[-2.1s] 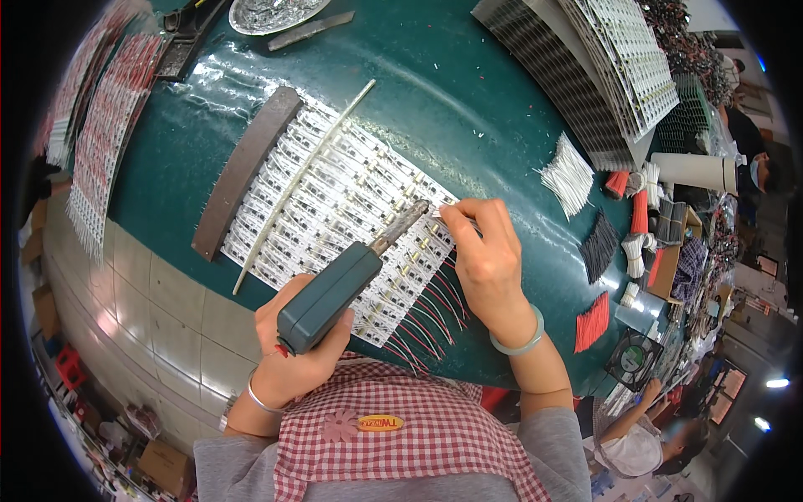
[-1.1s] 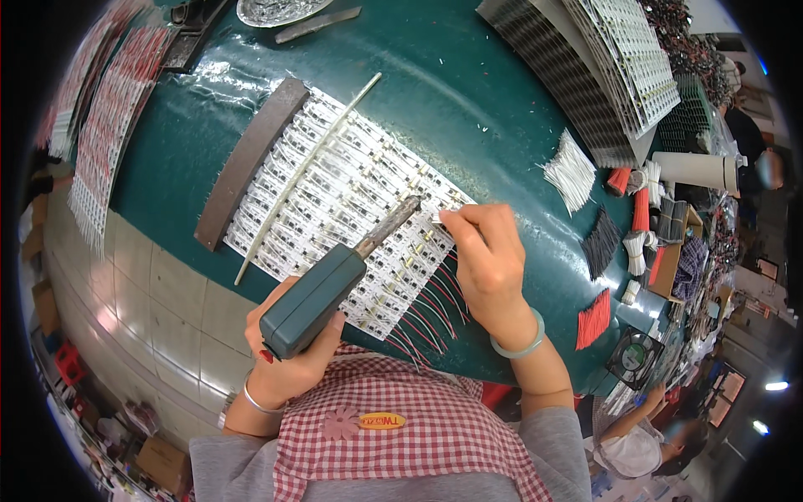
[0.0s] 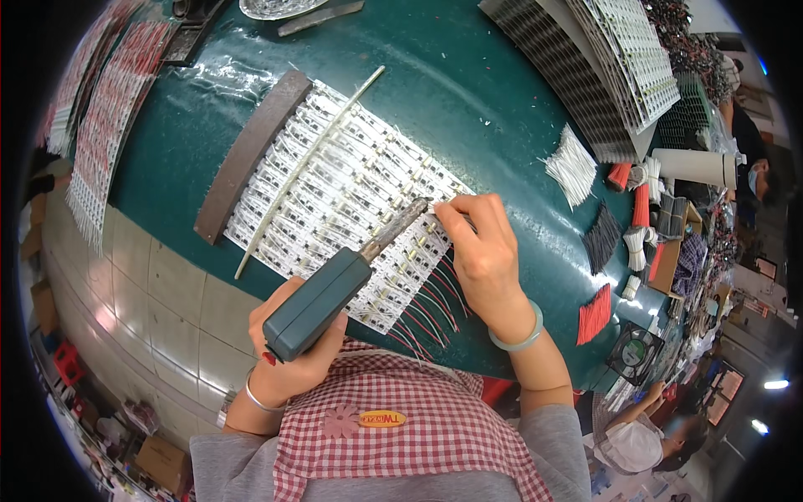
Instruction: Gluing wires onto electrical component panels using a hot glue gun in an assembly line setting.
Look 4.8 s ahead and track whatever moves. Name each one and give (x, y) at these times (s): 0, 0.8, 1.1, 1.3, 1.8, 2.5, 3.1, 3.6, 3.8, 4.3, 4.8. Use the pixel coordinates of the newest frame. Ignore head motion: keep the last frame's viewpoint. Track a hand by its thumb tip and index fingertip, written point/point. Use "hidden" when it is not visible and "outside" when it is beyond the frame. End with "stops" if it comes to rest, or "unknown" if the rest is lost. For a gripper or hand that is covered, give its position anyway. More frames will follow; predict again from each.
dark green soldering gun: (333, 287) (331, 296) (335, 296) (336, 297) (318, 303) (324, 308) (318, 310) (312, 318) (315, 321) (319, 322) (306, 330)
small bunch of short white wires: (433, 210) (423, 220) (423, 221) (423, 221) (424, 230) (415, 233) (415, 233) (409, 246) stops
left hand: (339, 317)/(332, 301) (332, 322)/(325, 301) (335, 322)/(327, 306) (336, 324)/(328, 311) (325, 333)/(318, 312) (327, 332)/(319, 315) (325, 335)/(318, 321) (318, 340)/(311, 321) (318, 341)/(310, 324) (321, 344)/(313, 330) (313, 349)/(304, 330)
right hand: (456, 231)/(445, 206) (451, 243)/(435, 219) (448, 241)/(435, 217) (449, 242)/(436, 217) (448, 249)/(437, 226) (441, 253)/(426, 231) (442, 248)/(428, 230) (435, 262)/(419, 244) stops

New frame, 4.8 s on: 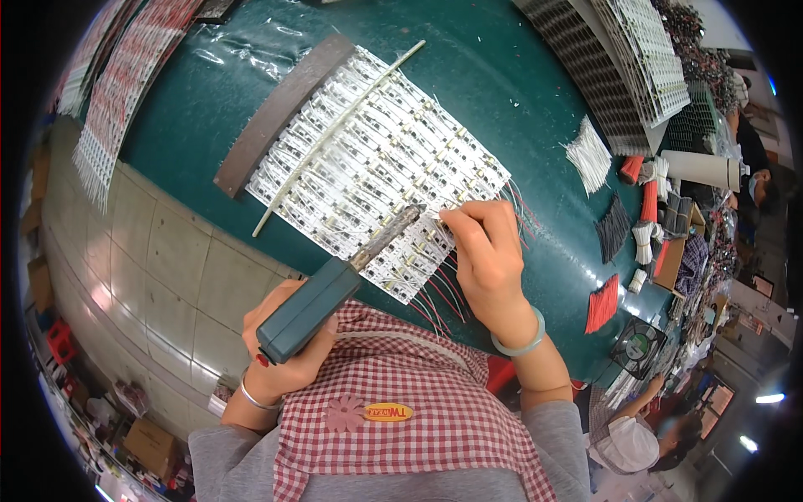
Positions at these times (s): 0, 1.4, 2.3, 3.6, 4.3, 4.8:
dark green soldering gun: (324, 296) (317, 307) (322, 312) (316, 324) (303, 333) (307, 336)
small bunch of short white wires: (437, 217) (424, 229) (414, 239) (406, 251) (407, 255) (398, 263)
left hand: (329, 317)/(322, 295) (325, 328)/(319, 305) (323, 337)/(317, 312) (317, 345)/(311, 323) (309, 350)/(303, 332) (309, 353)/(303, 337)
right hand: (458, 236)/(449, 214) (446, 248)/(436, 227) (440, 255)/(426, 235) (430, 268)/(417, 247) (431, 271)/(418, 251) (425, 279)/(406, 260)

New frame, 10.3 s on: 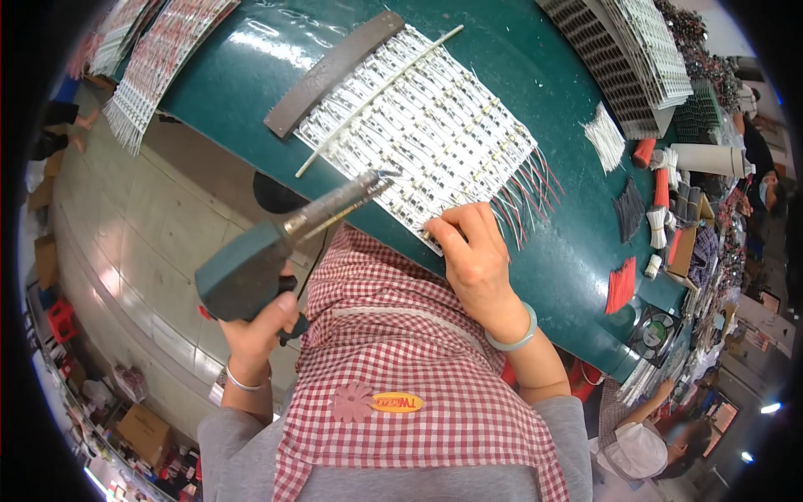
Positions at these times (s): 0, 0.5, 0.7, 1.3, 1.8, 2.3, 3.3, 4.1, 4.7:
dark green soldering gun: (263, 261) (214, 118) (229, 130) (270, 143) (278, 137) (317, 125) (423, 160) (413, 164) (408, 175)
small bunch of short white wires: (424, 228) (569, 161) (593, 139) hidden hidden hidden hidden hidden hidden
small bunch of short black wires: hidden hidden hidden (619, 205) (625, 202) (592, 169) (505, 135) (505, 135) (498, 143)
left hand: (287, 299)/(268, 252) (230, 145)/(237, 130) (246, 159)/(250, 135) (289, 186)/(287, 147) (301, 183)/(292, 136) (338, 178)/(325, 117) (419, 187)/(415, 165) (411, 192)/(411, 166) (400, 201)/(401, 174)
right hand: (443, 238)/(435, 224) (574, 174)/(577, 168) (596, 152)/(599, 144) (620, 210)/(624, 206) (628, 212)/(632, 205) (599, 197)/(598, 186) (519, 161)/(519, 134) (517, 158)/(518, 132) (510, 168)/(510, 140)

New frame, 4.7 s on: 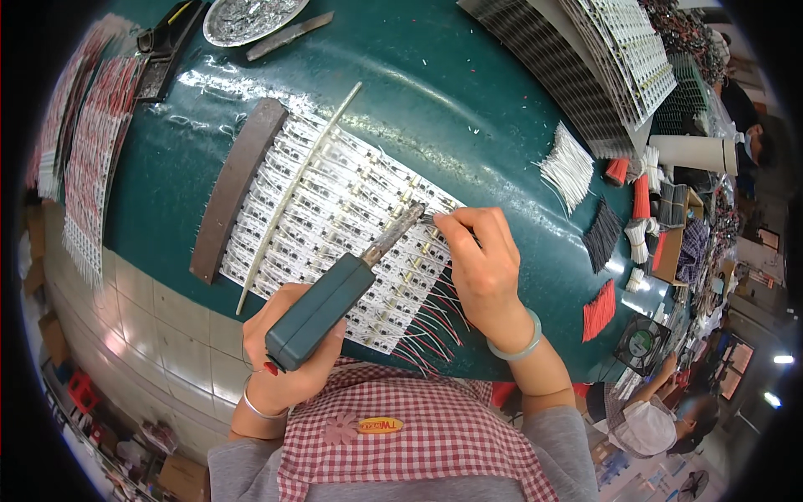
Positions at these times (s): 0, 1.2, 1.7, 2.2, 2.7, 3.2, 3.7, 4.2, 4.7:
dark green soldering gun: (335, 295) (317, 306) (328, 310) (330, 310) (312, 318) (321, 322) (326, 322) (310, 328) (326, 320)
small bunch of short black wires: (432, 220) (431, 229) (425, 232) (426, 233) (427, 240) (418, 244) stops
left hand: (333, 322)/(327, 299) (324, 329)/(318, 308) (327, 333)/(320, 314) (329, 335)/(320, 321) (320, 341)/(309, 319) (320, 344)/(313, 328) (324, 346)/(315, 332) (316, 348)/(305, 329) (324, 343)/(317, 328)
right hand: (450, 243)/(444, 217) (446, 250)/(444, 225) (442, 258)/(436, 231) (444, 258)/(437, 231) (442, 263)/(436, 239) (438, 268)/(428, 244) stops

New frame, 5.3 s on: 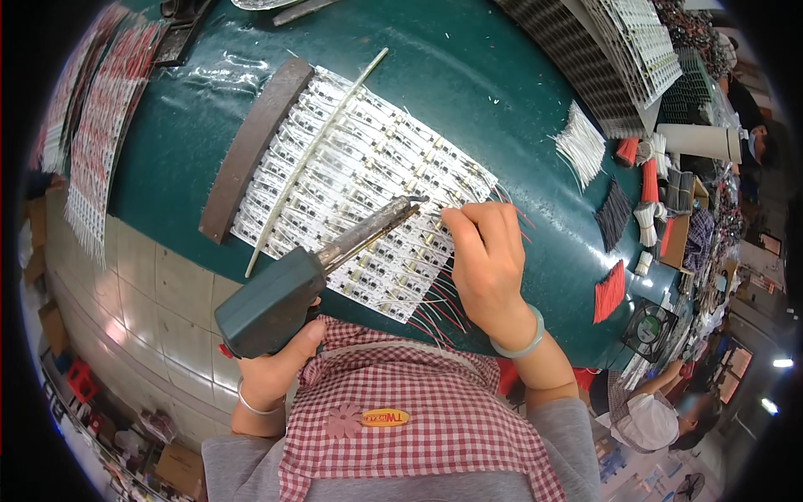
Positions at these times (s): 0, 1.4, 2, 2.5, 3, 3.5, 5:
dark green soldering gun: (289, 289) (312, 300) (312, 297) (268, 291) (312, 309) (325, 312) (312, 326)
small bunch of short black wires: (439, 215) (428, 221) (429, 221) (430, 231) (420, 237) (420, 237) (411, 248)
left hand: (319, 328)/(298, 288) (324, 323)/(314, 301) (322, 324)/(310, 299) (300, 346)/(282, 282) (323, 337)/(313, 312) (327, 334)/(316, 321) (319, 346)/(310, 331)
right hand: (452, 239)/(449, 210) (449, 248)/(440, 221) (448, 249)/(439, 221) (442, 246)/(440, 229) (441, 259)/(431, 236) (441, 260)/(430, 236) (432, 270)/(420, 248)

